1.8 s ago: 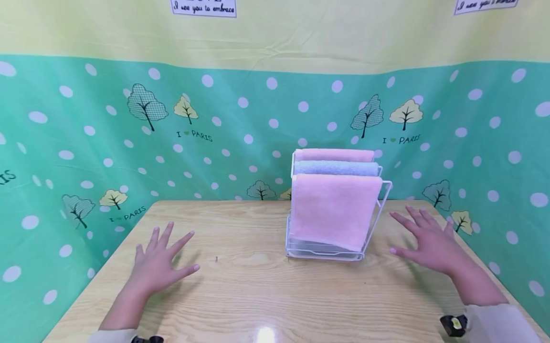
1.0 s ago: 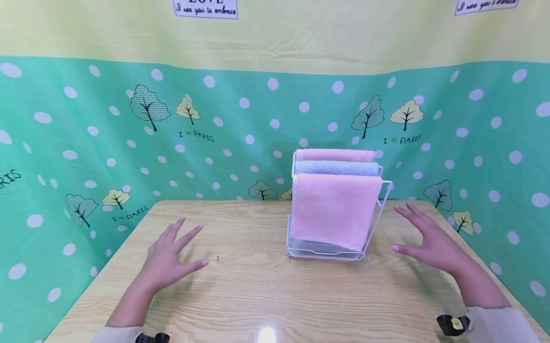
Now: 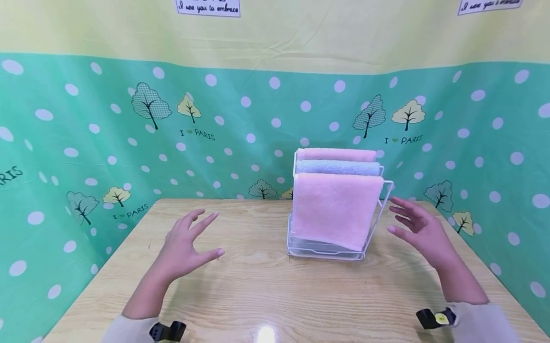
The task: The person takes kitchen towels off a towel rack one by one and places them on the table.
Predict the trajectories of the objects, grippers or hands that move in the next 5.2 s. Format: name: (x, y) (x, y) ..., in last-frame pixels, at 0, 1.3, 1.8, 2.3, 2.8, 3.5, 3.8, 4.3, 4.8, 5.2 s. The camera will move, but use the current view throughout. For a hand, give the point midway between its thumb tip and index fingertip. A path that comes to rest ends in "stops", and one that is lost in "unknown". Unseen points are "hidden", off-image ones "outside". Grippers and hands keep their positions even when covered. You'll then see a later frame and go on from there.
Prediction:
left hand: (214, 235) (243, 224) (259, 212) (277, 202) (294, 191) (316, 187) (326, 185) (340, 185) (346, 184) (348, 182)
right hand: (390, 213) (379, 208) stops

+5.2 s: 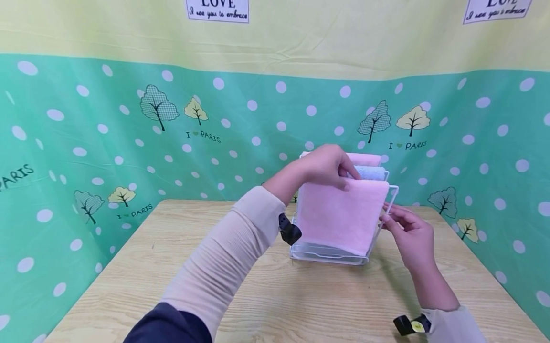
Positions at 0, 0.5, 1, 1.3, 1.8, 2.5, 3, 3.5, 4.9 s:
pink towel: (340, 214) (340, 207) (340, 202) (341, 198) (339, 195) (337, 192) (332, 188) (327, 183) (317, 177)
left hand: (354, 185) (352, 177) (348, 170) (346, 167) (342, 164) (335, 161) (328, 155) (315, 148) (290, 143)

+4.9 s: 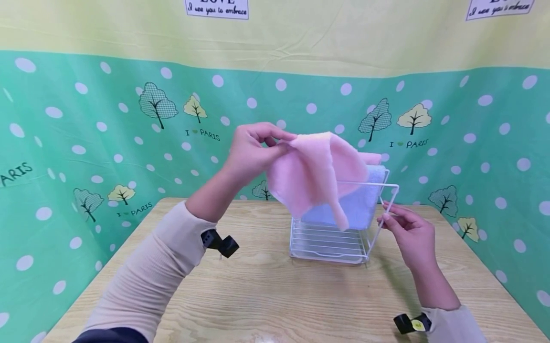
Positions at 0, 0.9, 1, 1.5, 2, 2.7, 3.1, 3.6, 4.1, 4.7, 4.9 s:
pink towel: (316, 176) (304, 170) (302, 169) (290, 165) (268, 166) (245, 185) (246, 193) (247, 197) (251, 201) (260, 201) (263, 202)
left hand: (289, 142) (267, 138) (265, 137) (250, 133) (230, 130) (218, 149) (219, 161) (222, 169) (228, 174) (237, 178) (240, 179)

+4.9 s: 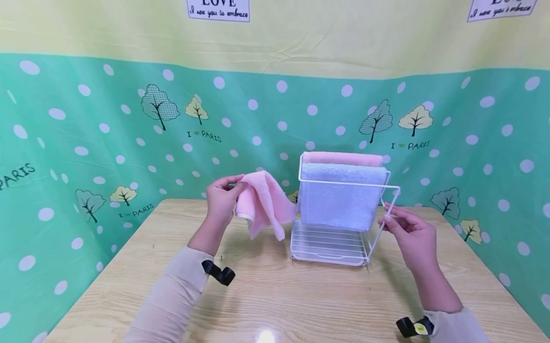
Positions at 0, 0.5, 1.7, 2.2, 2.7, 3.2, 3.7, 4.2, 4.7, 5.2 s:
pink towel: (264, 203) (271, 201) (262, 208) (247, 215) (239, 219) (238, 221) (246, 223) (256, 224) stops
left hand: (241, 179) (251, 178) (237, 191) (220, 204) (209, 214) (209, 222) (219, 224) (230, 223) (232, 221) (227, 219)

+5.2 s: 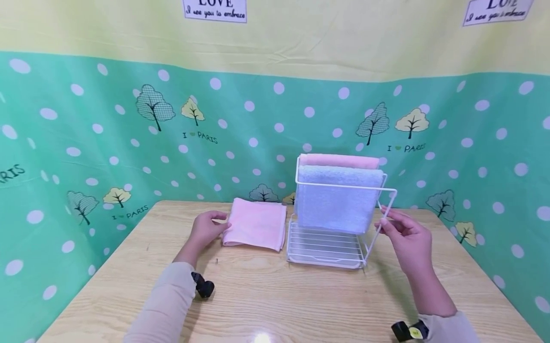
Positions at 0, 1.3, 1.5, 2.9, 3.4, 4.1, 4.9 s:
left hand: (223, 221) (245, 205) (248, 204) (287, 180) (300, 171) (310, 166) (328, 165)

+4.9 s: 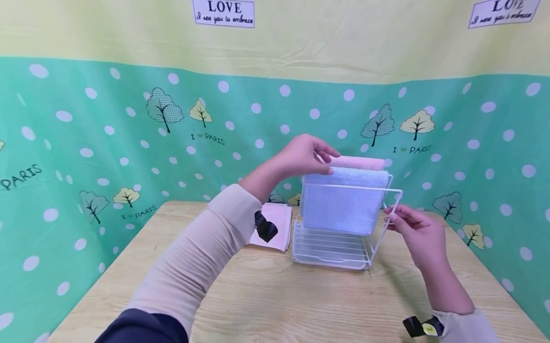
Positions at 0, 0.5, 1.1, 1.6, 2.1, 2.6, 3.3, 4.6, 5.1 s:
light blue towel: (343, 200) (343, 200) (343, 200) (344, 201) (344, 199) (346, 190) (344, 178) (339, 162) (335, 154)
left hand: (333, 165) (346, 165) (350, 171) (354, 174) (353, 170) (353, 161) (342, 148) (323, 135) (310, 130)

